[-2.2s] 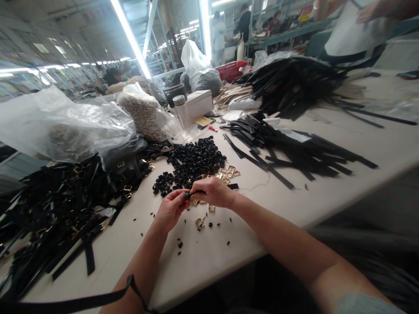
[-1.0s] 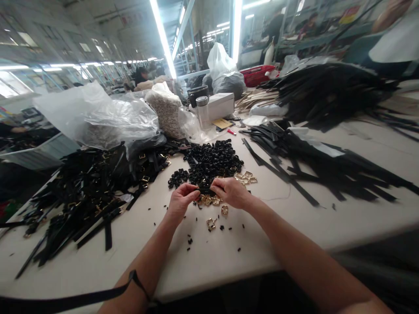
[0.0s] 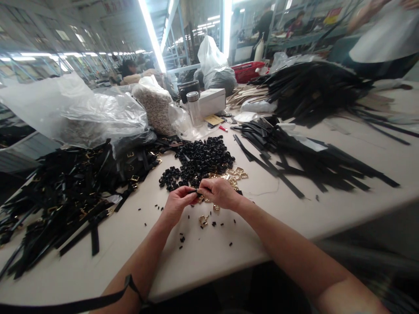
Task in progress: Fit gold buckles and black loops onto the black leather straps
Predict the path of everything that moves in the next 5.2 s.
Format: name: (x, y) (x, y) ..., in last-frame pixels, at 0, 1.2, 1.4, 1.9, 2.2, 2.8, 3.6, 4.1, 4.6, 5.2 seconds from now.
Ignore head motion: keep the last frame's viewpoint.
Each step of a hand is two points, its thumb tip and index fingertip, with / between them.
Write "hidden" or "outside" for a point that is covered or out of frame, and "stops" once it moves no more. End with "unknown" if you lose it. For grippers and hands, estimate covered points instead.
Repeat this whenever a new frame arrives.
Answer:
black leather strap: (199, 190) (211, 181) (213, 179) (209, 179) (209, 178) (208, 179) (202, 179) (200, 180) (197, 186) (198, 184)
gold buckle: hidden hidden hidden hidden (199, 193) (198, 195) (189, 180) (189, 179) (191, 183) (191, 182)
right hand: (199, 189)/(203, 193) (205, 178)/(209, 182) (206, 177)/(210, 181) (207, 178)/(206, 179) (206, 179)/(206, 179) (207, 179)/(206, 179) (204, 181)/(203, 182) (201, 183)/(199, 184) (199, 189)/(196, 190) (201, 185)/(199, 183)

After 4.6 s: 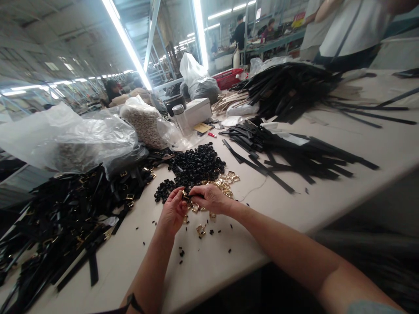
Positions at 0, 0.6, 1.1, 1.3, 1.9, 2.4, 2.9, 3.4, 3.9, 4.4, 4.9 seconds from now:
left hand: (183, 191)/(181, 189) (185, 192)/(182, 190) (182, 191)/(179, 190) (184, 193)/(182, 192) (185, 194)/(182, 192) (189, 198)/(189, 197) (190, 198)/(190, 196) (190, 197)/(189, 195) (188, 194)/(188, 192) stops
right hand: (192, 199)/(189, 200) (193, 194)/(192, 193) (187, 201)/(194, 204) (188, 197)/(194, 204) (190, 197)/(194, 202) (191, 199)/(194, 204) (191, 200)/(195, 205) (193, 202)/(197, 206) (190, 196)/(191, 196) (197, 191)/(191, 185) (188, 202)/(188, 196)

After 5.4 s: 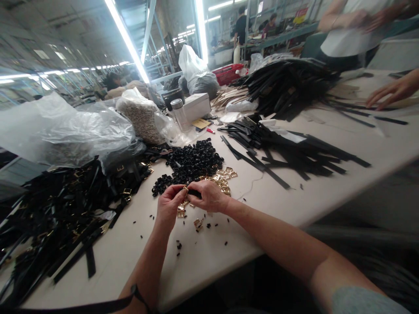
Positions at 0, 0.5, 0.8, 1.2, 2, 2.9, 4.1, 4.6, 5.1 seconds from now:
right hand: (189, 196)/(188, 194) (190, 195)/(191, 198) (191, 195)/(191, 197) (188, 194)/(192, 196) (184, 195)/(189, 200) (189, 187)/(192, 186) (187, 196)/(187, 194) (189, 193)/(188, 193) (193, 199)/(191, 204)

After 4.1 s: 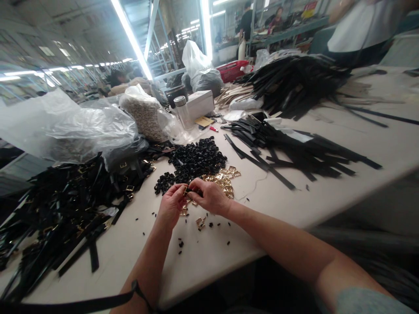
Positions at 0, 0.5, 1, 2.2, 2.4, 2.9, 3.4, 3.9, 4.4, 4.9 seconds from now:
gold buckle: (186, 188) (187, 189) (185, 191) (171, 182) (174, 183) (179, 186) (179, 186) (185, 188) (188, 191) (180, 189)
left hand: (187, 188)/(186, 186) (189, 189)/(186, 187) (185, 193)/(184, 188) (173, 184)/(170, 180) (176, 186)/(173, 182) (181, 191)/(179, 183) (179, 188)/(179, 183) (185, 190)/(185, 185) (188, 194)/(184, 191) (180, 188)/(177, 187)
right hand: (189, 194)/(190, 193) (192, 192)/(191, 192) (195, 198)/(193, 203) (192, 191)/(195, 198) (192, 193)/(193, 199) (192, 186)/(190, 188) (189, 193)/(188, 198) (190, 198)/(192, 203) (188, 195)/(198, 204) (193, 195)/(196, 202)

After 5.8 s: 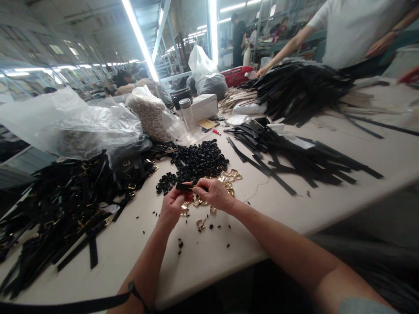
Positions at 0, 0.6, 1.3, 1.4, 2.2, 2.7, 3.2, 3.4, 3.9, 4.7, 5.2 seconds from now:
black leather strap: (188, 187) (191, 197) (197, 170) (198, 168) (189, 168) (184, 173) (186, 172) (186, 171) (185, 173) stops
small black loop: hidden hidden hidden hidden hidden hidden hidden hidden (182, 195) (182, 186) (190, 187)
left hand: (189, 191)/(190, 185) (193, 196)/(192, 192) (190, 190)/(189, 189) (191, 190)/(190, 189) (173, 200)/(172, 201) (177, 200)/(178, 199) (117, 204)/(121, 201) (95, 210)/(110, 208) (184, 196)/(184, 197) (184, 183)/(181, 187) (189, 189)/(187, 186)
right hand: (193, 190)/(198, 194) (194, 193)/(202, 199) (190, 194)/(189, 192) (190, 190)/(188, 190) (194, 186)/(200, 190) (193, 191)/(197, 195) (195, 186)/(198, 190) (195, 186)/(197, 190) (194, 189)/(197, 193) stops

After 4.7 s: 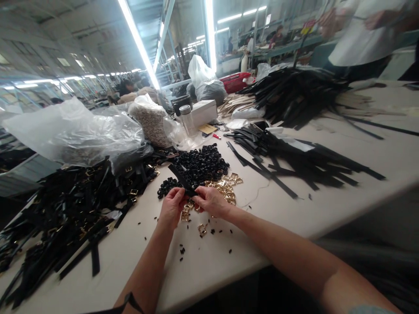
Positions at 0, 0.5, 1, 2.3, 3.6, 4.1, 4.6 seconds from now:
black leather strap: (183, 180) (186, 181) (185, 182) (176, 190) (177, 190) hidden hidden
small black loop: (183, 191) (191, 192) (192, 194) (192, 191) hidden hidden hidden
left hand: (185, 189)/(182, 192) (190, 194)/(187, 191) (193, 199)/(191, 195) (190, 196)/(189, 193) (186, 191)/(191, 191) unknown
right hand: (192, 199)/(193, 200) (196, 197)/(196, 201) (198, 200)/(195, 202) (196, 199)/(199, 203) (190, 194)/(190, 195) (210, 173)/(209, 173) (237, 162)/(240, 155)

